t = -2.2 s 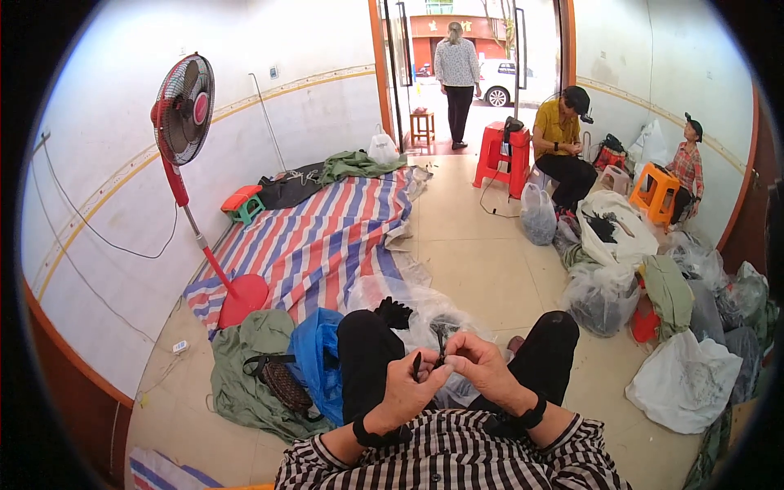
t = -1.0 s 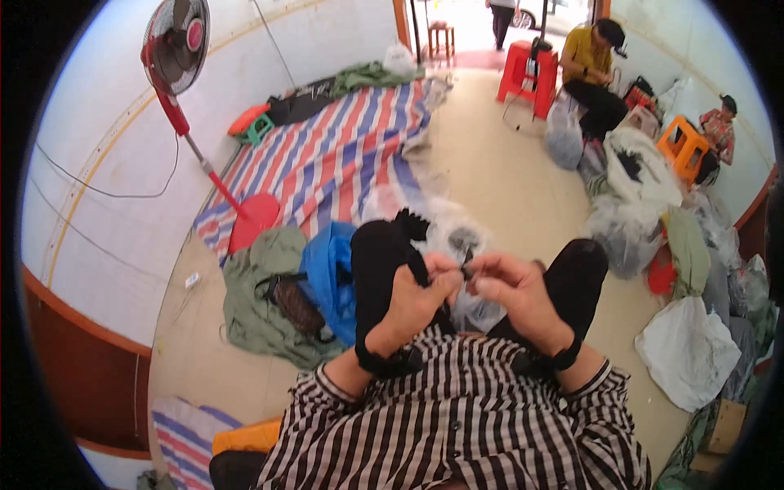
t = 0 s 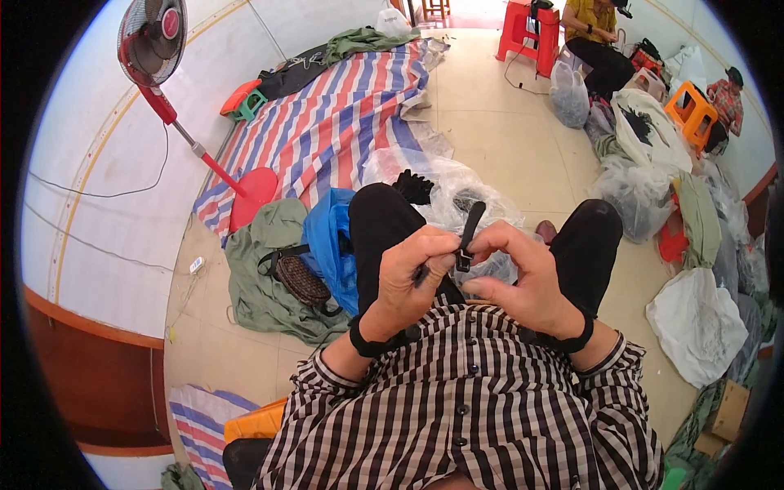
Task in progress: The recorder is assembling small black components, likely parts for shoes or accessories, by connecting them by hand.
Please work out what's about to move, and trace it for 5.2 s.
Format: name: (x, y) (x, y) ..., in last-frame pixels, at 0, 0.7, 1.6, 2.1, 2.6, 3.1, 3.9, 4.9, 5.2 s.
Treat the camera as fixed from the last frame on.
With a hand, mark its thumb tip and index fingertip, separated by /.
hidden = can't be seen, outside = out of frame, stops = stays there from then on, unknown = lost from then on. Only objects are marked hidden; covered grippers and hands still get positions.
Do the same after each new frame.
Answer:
black strap with metal buckle: (464, 249) (463, 256) (461, 274) (459, 283) (464, 285) (473, 289) (495, 293) (469, 274) (468, 272)
left hand: (455, 259)/(456, 247) (457, 261)/(458, 257) (454, 285)/(456, 272) (463, 289)/(457, 278) (467, 293)/(461, 289) (473, 292)/(473, 287) (500, 305)/(499, 296) (483, 283)/(481, 284) (478, 282)/(477, 282)
right hand: (469, 280)/(478, 254) (465, 278)/(474, 251) (469, 288)/(479, 270) (471, 284)/(472, 279) (479, 281)/(475, 289) (488, 279)/(483, 287) (512, 279)/(500, 289) (494, 266)/(499, 274) (489, 268)/(492, 270)

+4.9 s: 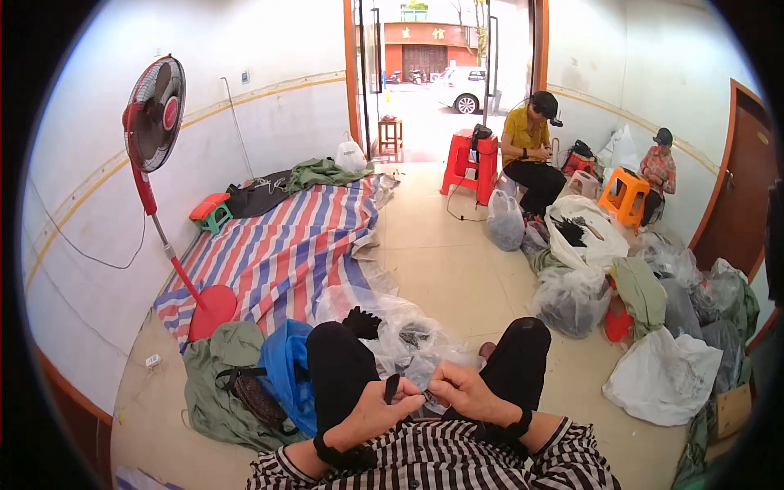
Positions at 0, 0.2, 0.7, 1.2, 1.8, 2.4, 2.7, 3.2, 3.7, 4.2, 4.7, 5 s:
black strap with metal buckle: (410, 392) (409, 391) (417, 385) (416, 388) (418, 394) (419, 387) (414, 372) (324, 327) (343, 336) hidden hidden hidden
short black strap: hidden hidden hidden hidden hidden hidden hidden hidden hidden (324, 318) (382, 296) (367, 300)
left hand: (422, 398)/(421, 399) (418, 397)/(418, 398) (418, 393)/(416, 392) (416, 394)/(412, 395) (414, 400)/(409, 398) (406, 402)/(406, 402) (393, 385)/(390, 387) (327, 332)/(327, 335) (343, 344)/(341, 338) (329, 319)/(338, 321) (386, 290)/(399, 289) (369, 299)/(380, 301)
right hand: (430, 384)/(436, 390) (426, 386)/(430, 388) (424, 386)/(418, 384) (421, 384)/(418, 382) (421, 393)/(419, 391) (433, 381)/(433, 376) (436, 367)/(439, 367) (450, 378)/(449, 380) (459, 383)/(459, 387) (440, 372)/(445, 376) (421, 319)/(423, 323) (431, 351)/(431, 354)

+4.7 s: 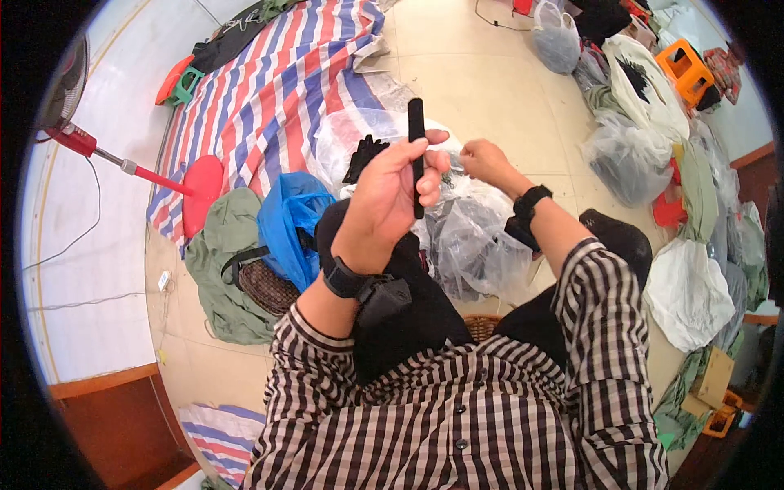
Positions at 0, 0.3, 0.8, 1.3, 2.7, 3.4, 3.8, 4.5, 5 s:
short black strap: (418, 153) (389, 156) (360, 156) (369, 152) (374, 159) (445, 258) (405, 257) (407, 296) (407, 297)
small metal buckle: hidden hidden hidden hidden (434, 143) (473, 276) hidden hidden hidden
left hand: (425, 142)/(447, 138) (392, 156)/(412, 155) (369, 164)/(381, 166) (376, 163)/(390, 163) (398, 156)/(407, 152) (471, 264)/(467, 261) (435, 258)/(436, 254) (429, 277)/(438, 277) (429, 288)/(437, 285)
right hand: (465, 162)/(466, 166) (470, 192)/(469, 196) (445, 193)/(448, 186) (455, 186)/(455, 181) (442, 147)/(440, 154) (480, 281)/(463, 278) (502, 211)/(490, 219) (591, 125)/(592, 129) (590, 117)/(586, 108)

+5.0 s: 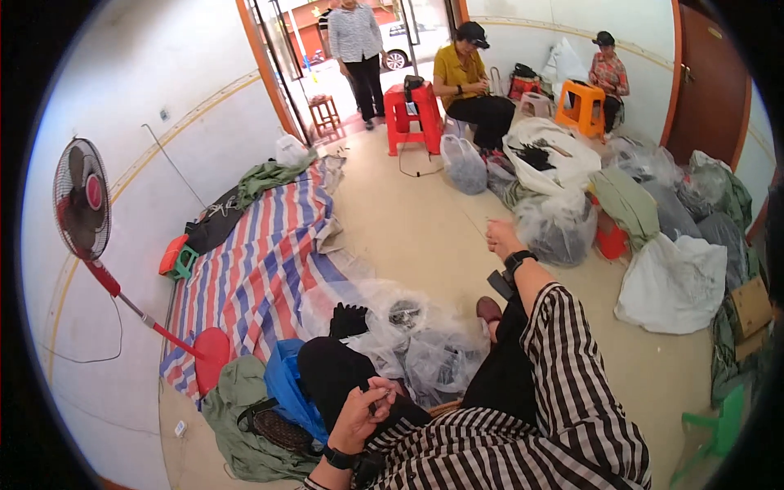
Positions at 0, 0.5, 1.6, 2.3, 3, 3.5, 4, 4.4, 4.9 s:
short black strap: (369, 398) (359, 391) (362, 394) (361, 395) (358, 394) (362, 387) (366, 397) (362, 363) (357, 367)
left hand: (383, 390)/(389, 387) (371, 382)/(378, 375) (372, 389)/(379, 386) (371, 387)/(379, 386) (367, 383)/(373, 380) (369, 373)/(374, 374) (378, 384)/(383, 378) (387, 372)/(394, 368) (386, 374)/(389, 372)
right hand: (489, 223)/(486, 217) (413, 305)/(407, 304) (498, 221)/(499, 215) (482, 217)/(484, 217) (451, 226)/(455, 232) (374, 386)/(365, 379) (383, 379)/(380, 378) (396, 351)/(400, 359) (398, 364)/(395, 361)

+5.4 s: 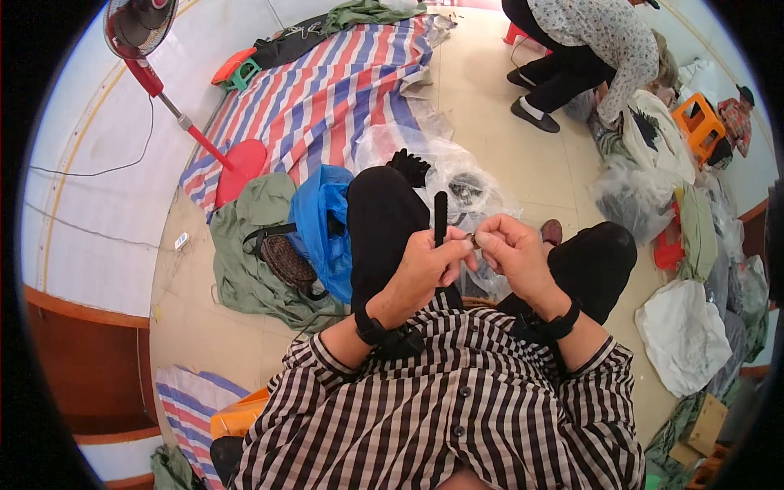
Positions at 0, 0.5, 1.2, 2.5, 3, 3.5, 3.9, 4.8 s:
short black strap: (440, 220) (446, 225) (437, 230) hidden (450, 267) (429, 229) (433, 232) (438, 241)
small metal buckle: (473, 240) (477, 250) (473, 248) (482, 267) (489, 269) (490, 234) (500, 222) (505, 223)
left hand: (468, 245)/(471, 247) (469, 247)/(467, 255) (462, 240)/(468, 253) (462, 280)/(478, 262) (464, 271)/(467, 249) (440, 247)/(445, 241) (441, 250)/(448, 251) (445, 242)/(457, 237)
right hand: (481, 234)/(478, 235) (482, 237)/(481, 246) (479, 262)/(480, 238) (490, 260)/(478, 266) (493, 277)/(488, 270) (491, 239)/(489, 240) (502, 226)/(500, 227) (506, 230)/(503, 225)

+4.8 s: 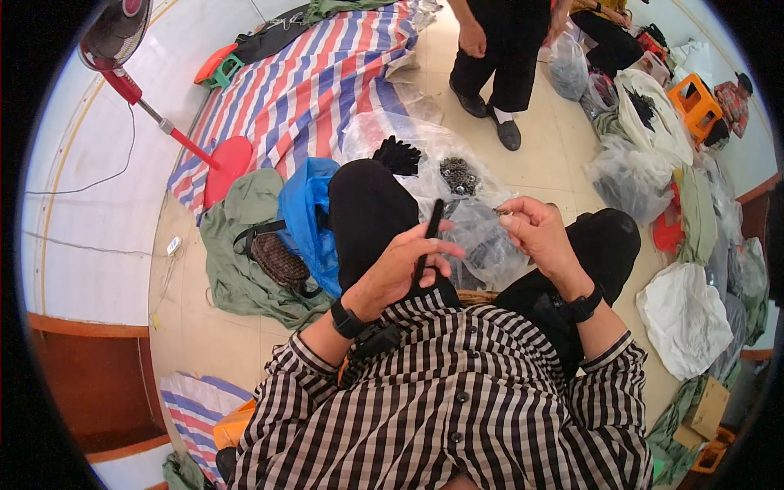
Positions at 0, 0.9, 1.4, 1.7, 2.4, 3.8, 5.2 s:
short black strap: (430, 235) (467, 258) (479, 263) (485, 266) (487, 275) (494, 265) (506, 309)
small metal buckle: (502, 212) (507, 245) (504, 254) (510, 257) (490, 274) (488, 265) (495, 307)
left hand: (437, 235)/(451, 229) (453, 265)/(458, 254) (461, 262)/(469, 269) (465, 267)/(473, 275) (473, 270)/(478, 281) (471, 268)/(472, 255) (486, 297)/(483, 309)
right hand: (503, 221)/(499, 215) (509, 258)/(504, 241) (506, 267)/(502, 250) (510, 271)/(505, 252) (502, 286)/(498, 265) (495, 280)/(491, 255) (501, 311)/(503, 292)

